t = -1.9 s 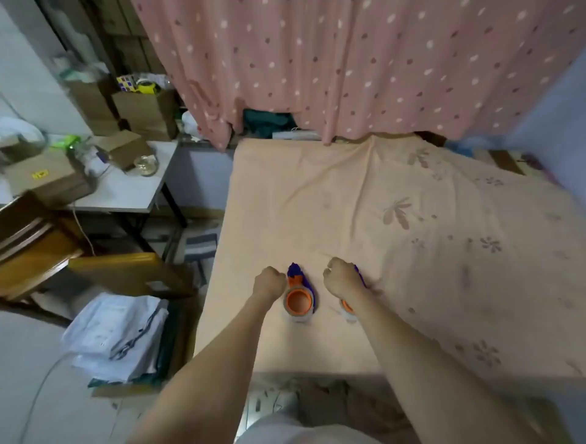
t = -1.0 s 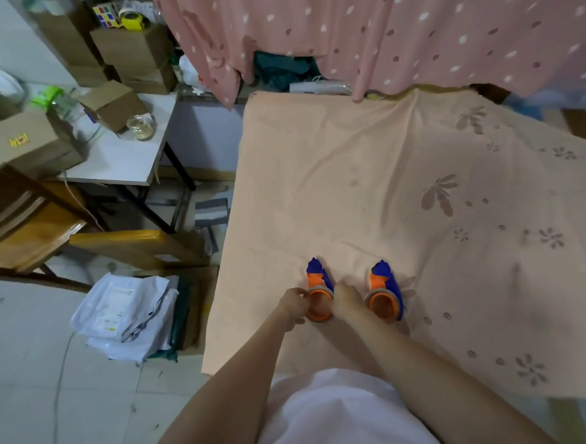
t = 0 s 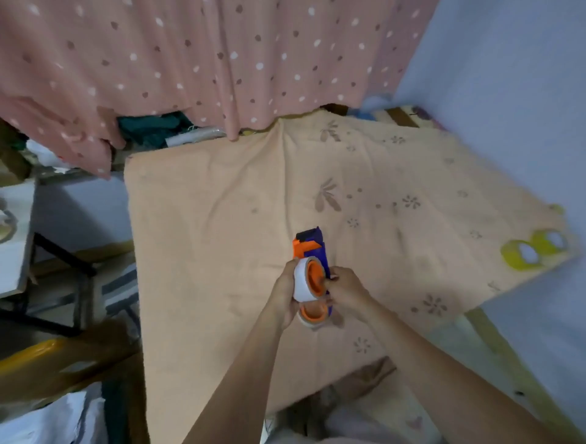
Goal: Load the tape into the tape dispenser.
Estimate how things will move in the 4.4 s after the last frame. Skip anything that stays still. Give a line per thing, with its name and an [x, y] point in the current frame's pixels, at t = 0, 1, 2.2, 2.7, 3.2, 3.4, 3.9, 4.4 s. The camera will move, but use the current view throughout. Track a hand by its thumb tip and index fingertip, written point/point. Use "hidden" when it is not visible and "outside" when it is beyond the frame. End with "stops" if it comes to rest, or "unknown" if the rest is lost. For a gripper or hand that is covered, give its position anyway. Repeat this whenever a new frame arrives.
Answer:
blue and orange tape dispenser: [312, 261] [553, 271] [562, 200] [550, 186] [555, 192] [557, 191] [540, 187] [511, 195]
white tape roll with green core: [309, 279] [547, 288] [564, 213] [557, 199] [561, 204] [564, 203] [550, 203] [546, 192]
left hand: [299, 261]/[314, 266] [553, 267]/[546, 278] [567, 196]/[561, 202] [562, 186]/[549, 192] [564, 192]/[555, 195] [565, 192]/[549, 195] [534, 198]/[529, 200] [510, 196]/[507, 197]
right hand: [321, 283]/[323, 287] [560, 287]/[553, 291] [568, 211]/[566, 213] [554, 191]/[543, 194] [562, 189]/[550, 193] [558, 186]/[546, 183] [560, 215]/[542, 186] [544, 201]/[531, 178]

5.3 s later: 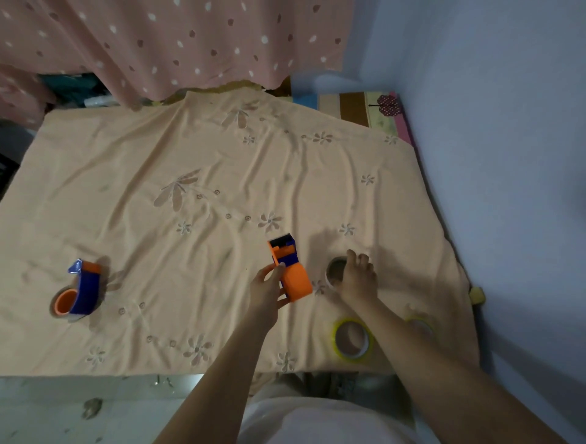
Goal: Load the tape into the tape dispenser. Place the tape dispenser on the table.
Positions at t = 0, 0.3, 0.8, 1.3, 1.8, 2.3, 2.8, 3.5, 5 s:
blue and orange tape dispenser: [290, 267] [304, 277] [301, 293] [327, 270] [351, 257] [344, 262] [309, 273] [120, 335] outside
yellow tape roll: [352, 339] [352, 339] [350, 333] [350, 284] [339, 273] [328, 273] [305, 287] [148, 346] outside
left hand: [283, 266]/[278, 267] [298, 272]/[292, 273] [294, 286]/[289, 286] [315, 260]/[313, 247] [315, 251]/[339, 251] [329, 279]/[333, 262] [304, 295]/[308, 274] [148, 344]/[149, 347] outside
right hand: [332, 282]/[350, 255] [333, 339]/[354, 307] [334, 354]/[356, 309] [358, 304]/[360, 258] [339, 297]/[350, 243] [352, 257]/[373, 237] [308, 280]/[307, 272] [166, 334]/[151, 327] outside

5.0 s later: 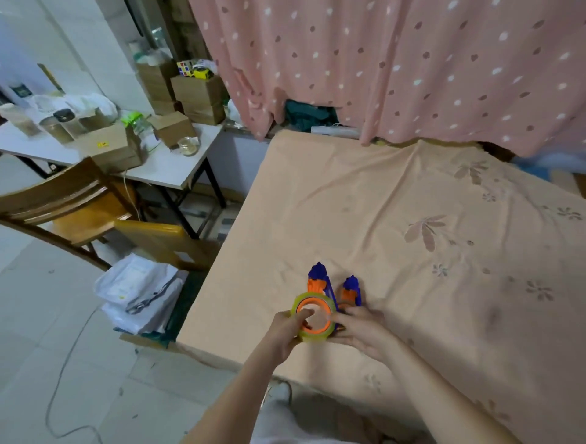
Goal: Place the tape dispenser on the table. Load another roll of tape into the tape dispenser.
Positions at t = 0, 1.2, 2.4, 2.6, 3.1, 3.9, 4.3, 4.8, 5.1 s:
blue and orange tape dispenser: [319, 297] [270, 273] [282, 277] [282, 277] [282, 277] hidden hidden hidden hidden
blue and orange tape dispenser: [350, 293] [350, 293] [385, 307] [420, 322] [571, 407] outside outside outside outside
white tape roll: [344, 318] [344, 318] [370, 315] [403, 331] [571, 438] outside outside outside outside
yellow tape roll: [314, 317] [265, 287] [269, 292] [269, 292] hidden hidden hidden hidden hidden
left hand: [311, 313]/[311, 320] [254, 304]/[258, 305] [376, 316]/[374, 307] [413, 327]/[409, 318] [581, 435]/[568, 421] outside outside outside outside
right hand: [325, 317]/[323, 315] [282, 294]/[288, 294] [383, 324]/[381, 333] [419, 338]/[414, 354] [579, 440]/[575, 442] outside outside outside outside

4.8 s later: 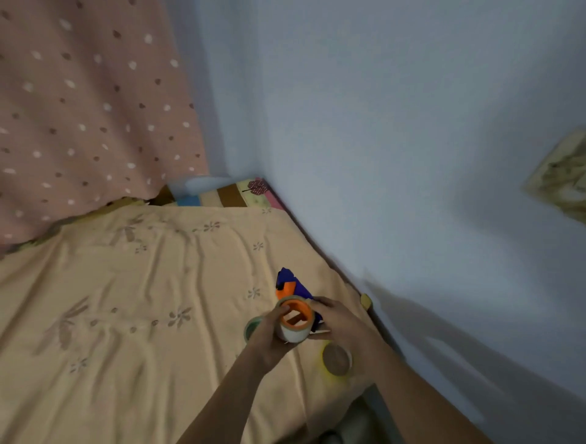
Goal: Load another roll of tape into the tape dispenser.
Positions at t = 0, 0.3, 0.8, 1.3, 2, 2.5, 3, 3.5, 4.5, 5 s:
blue and orange tape dispenser: [295, 299] [288, 289] [274, 278] [272, 276] [237, 299] [233, 299] [257, 300] [251, 297] [220, 293] [178, 362]
white tape roll: [294, 320] [289, 308] [279, 298] [278, 295] [301, 303] [301, 311] [303, 318] stops
yellow tape roll: [336, 360] [336, 360] [336, 360] [336, 360] [336, 360] [336, 360] [331, 356] [300, 301] [220, 316] [182, 390]
left hand: [291, 308]/[298, 308] [286, 297]/[292, 295] [277, 285]/[284, 282] [267, 287]/[279, 285] [230, 301]/[235, 304] [226, 302]/[232, 304] [251, 305]/[256, 306] [249, 305]/[244, 295] [218, 323]/[223, 304] [168, 389]/[183, 376]
right hand: [305, 300]/[302, 304] [299, 288]/[298, 292] [271, 307]/[278, 265] [275, 313]/[270, 276] [298, 318]/[301, 288] [291, 324]/[307, 293] [317, 372]/[341, 334] [297, 305]/[307, 280] [219, 318]/[224, 281] [182, 384]/[178, 376]

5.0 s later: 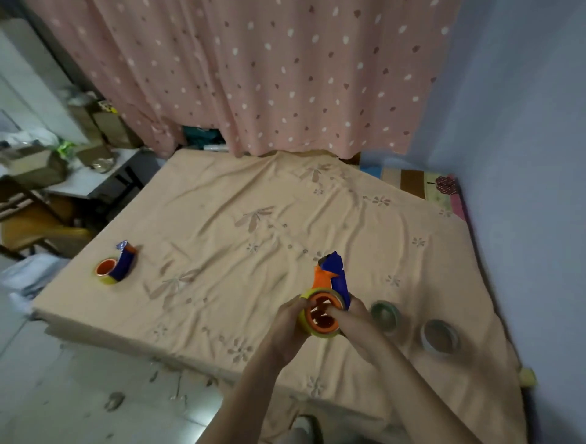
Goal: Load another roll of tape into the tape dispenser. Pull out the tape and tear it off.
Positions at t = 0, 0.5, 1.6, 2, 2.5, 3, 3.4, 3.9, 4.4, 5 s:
blue and orange tape dispenser: [328, 290] [229, 299] [121, 258] [110, 237] [101, 227] [95, 216] [99, 217] [105, 214] [109, 213] [109, 217]
yellow tape roll: [321, 312] [226, 320] [117, 277] [105, 252] [98, 243] [92, 235] [93, 237] [101, 233] stops
left hand: [318, 303]/[325, 303] [219, 314]/[227, 309] [110, 267]/[118, 270] [97, 240]/[103, 240] [81, 229]/[109, 233] [88, 230]/[103, 218] [89, 222]/[110, 218] [92, 227]/[116, 215] [100, 215]/[119, 215] [96, 225]/[119, 216]
right hand: [323, 308]/[323, 301] [230, 312]/[225, 311] [124, 274]/[124, 271] [112, 251]/[114, 249] [104, 241]/[100, 239] [90, 220]/[83, 218] [92, 217]/[83, 217] [111, 204]/[102, 203] [115, 200]/[103, 199] [127, 194]/[113, 193]

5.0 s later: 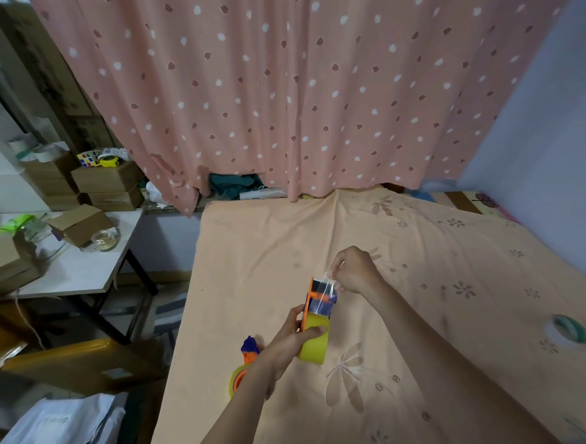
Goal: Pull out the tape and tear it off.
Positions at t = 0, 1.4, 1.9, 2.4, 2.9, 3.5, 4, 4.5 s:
blue and orange tape dispenser: [318, 311] [322, 328] [309, 331] [296, 315] [303, 305] [307, 305] [324, 337] [327, 362]
yellow tape roll: [314, 339] [309, 349] [295, 346] [286, 332] [295, 323] [300, 322] [326, 353] [329, 377]
left hand: [327, 329]/[313, 307] [315, 341]/[322, 330] [291, 323]/[311, 332] [279, 311]/[315, 318] [290, 304]/[319, 308] [293, 302]/[314, 303] [325, 330]/[336, 340] [332, 350]/[332, 362]
right hand: [340, 273]/[335, 278] [346, 265]/[349, 255] [343, 270]/[337, 273] [335, 274]/[329, 275] [326, 292]/[326, 292] [326, 305]/[312, 304] [327, 352]/[323, 343] [331, 367]/[328, 369]

